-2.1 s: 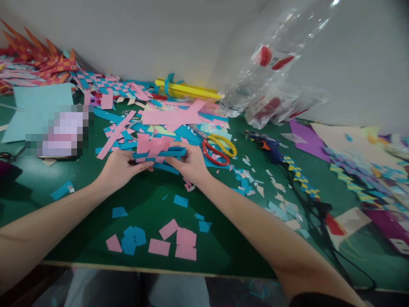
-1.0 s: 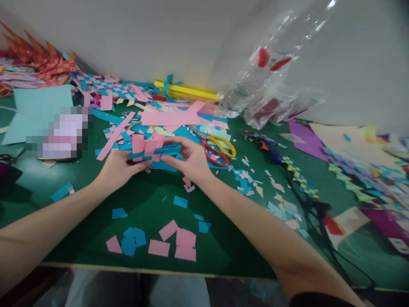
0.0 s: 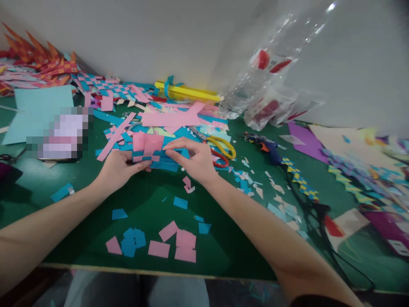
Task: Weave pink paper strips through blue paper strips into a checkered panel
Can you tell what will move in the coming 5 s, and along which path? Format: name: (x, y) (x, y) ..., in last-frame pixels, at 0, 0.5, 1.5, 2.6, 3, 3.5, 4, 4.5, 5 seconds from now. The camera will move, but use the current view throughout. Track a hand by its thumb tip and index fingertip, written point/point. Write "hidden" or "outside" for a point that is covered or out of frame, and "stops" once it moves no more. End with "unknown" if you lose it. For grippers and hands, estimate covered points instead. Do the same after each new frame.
pink and blue woven paper panel: (150, 153) (151, 155) (149, 162) (154, 152) (155, 152) (155, 154) (149, 165) (151, 153) (154, 153)
left hand: (153, 163)/(149, 165) (152, 163)/(149, 167) (151, 159)/(153, 159) (143, 149)/(144, 141) (142, 150)/(143, 152) (151, 158)/(150, 150) unknown
right hand: (165, 153)/(165, 152) (163, 154)/(163, 158) (155, 166)/(154, 165) (166, 152)/(163, 154) (167, 152)/(164, 153) (164, 155)/(161, 156) (157, 164)/(155, 166) (164, 154)/(163, 155) (166, 155)/(165, 155)

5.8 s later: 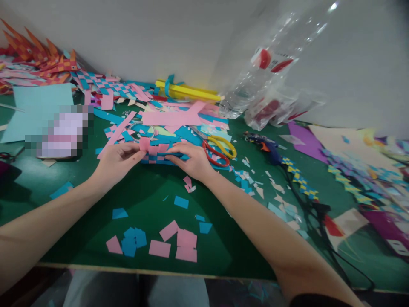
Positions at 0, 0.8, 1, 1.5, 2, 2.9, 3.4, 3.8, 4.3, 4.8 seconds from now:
pink and blue woven paper panel: (155, 153) (148, 154) (147, 152) (146, 150) (145, 149) (144, 152) (145, 153) (150, 154) (148, 159) (147, 159)
right hand: (165, 158)/(163, 157) (160, 163)/(161, 160) (160, 162)/(161, 164) (159, 160)/(161, 164) (160, 159)/(162, 163) (160, 164)/(163, 166) (160, 166)/(161, 164) (164, 161)/(164, 161) (162, 164)/(162, 163) (161, 166)/(162, 166)

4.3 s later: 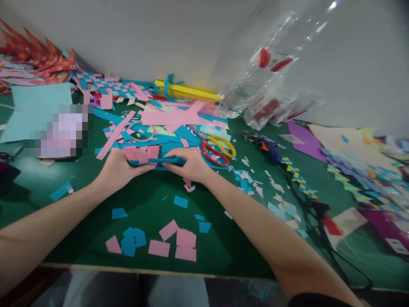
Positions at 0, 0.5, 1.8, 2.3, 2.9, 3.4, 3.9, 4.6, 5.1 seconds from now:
left hand: (155, 166)/(147, 166) (153, 164)/(145, 168) (152, 162)/(147, 164) (152, 162)/(147, 165) (153, 162)/(150, 161) (153, 163)/(148, 165) (154, 159)/(150, 159) (149, 152)/(150, 151) (150, 156)/(151, 155)
right hand: (162, 164)/(161, 163) (160, 166)/(162, 165) (160, 164)/(160, 164) (158, 168)/(161, 168) (156, 170)/(160, 170) (157, 165)/(157, 162) (158, 165)/(157, 166) (166, 154)/(164, 154) (159, 158)/(158, 157)

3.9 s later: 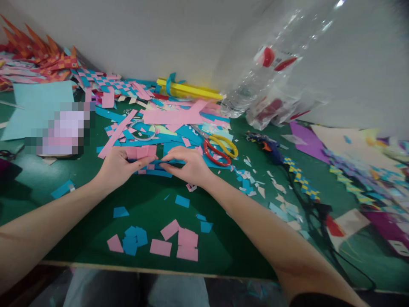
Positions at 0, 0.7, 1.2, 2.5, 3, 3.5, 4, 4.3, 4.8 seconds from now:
pink and blue woven paper panel: (150, 161) (154, 151) (155, 154) (159, 147) (158, 150) (159, 152) (160, 154) (160, 153) (161, 150)
left hand: (156, 158)/(152, 158) (151, 151)/(152, 150) (152, 155)/(153, 153) (151, 151)/(148, 143) (152, 154)/(152, 149) (150, 150)/(151, 154) (151, 152)/(152, 152) (150, 150)/(151, 152) (152, 152)/(149, 145)
right hand: (160, 164)/(159, 165) (169, 153)/(167, 153) (162, 157)/(160, 156) (163, 154)/(166, 149) (164, 155)/(166, 150) (165, 156)/(166, 154) (164, 157)/(165, 155) (164, 155)/(166, 157) (165, 147)/(169, 149)

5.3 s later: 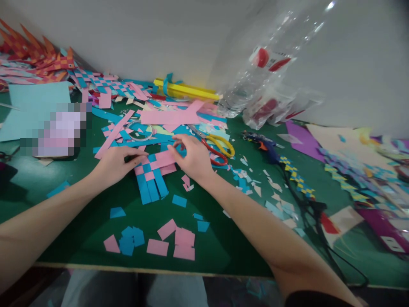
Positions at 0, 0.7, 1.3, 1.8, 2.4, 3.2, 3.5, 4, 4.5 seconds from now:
left hand: (147, 156)/(148, 155) (139, 177)/(146, 158) (140, 175)/(146, 165) (139, 172)/(144, 167) (141, 176)/(148, 163) (147, 178)/(151, 170) (145, 169)/(151, 159) (149, 186)/(153, 157) (140, 182)/(147, 155)
right hand: (169, 147)/(171, 140) (157, 172)/(156, 168) (156, 172)/(158, 169) (156, 173)/(158, 169) (157, 169)/(157, 169) (151, 190)/(153, 177) (161, 163)/(164, 170) (169, 149)/(170, 161) (170, 148)/(169, 161)

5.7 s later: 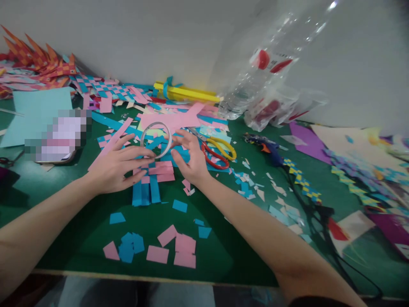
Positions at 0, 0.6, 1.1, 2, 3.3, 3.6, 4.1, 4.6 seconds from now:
white tape roll: (157, 140) (146, 146) (141, 147) (158, 150) (137, 154) (139, 155) (141, 158) (117, 127)
left hand: (144, 170)/(155, 167) (142, 168)/(148, 170) (143, 167)/(147, 167) (149, 171)/(150, 169) (150, 172)/(146, 171) (150, 170)/(148, 170) (148, 171)/(149, 176) (122, 137)/(126, 122)
right hand: (172, 151)/(173, 132) (162, 165)/(155, 142) (161, 172)/(153, 163) (160, 174)/(168, 131) (153, 170)/(153, 170) (152, 171)/(150, 172) (152, 173)/(149, 178) (165, 156)/(159, 155)

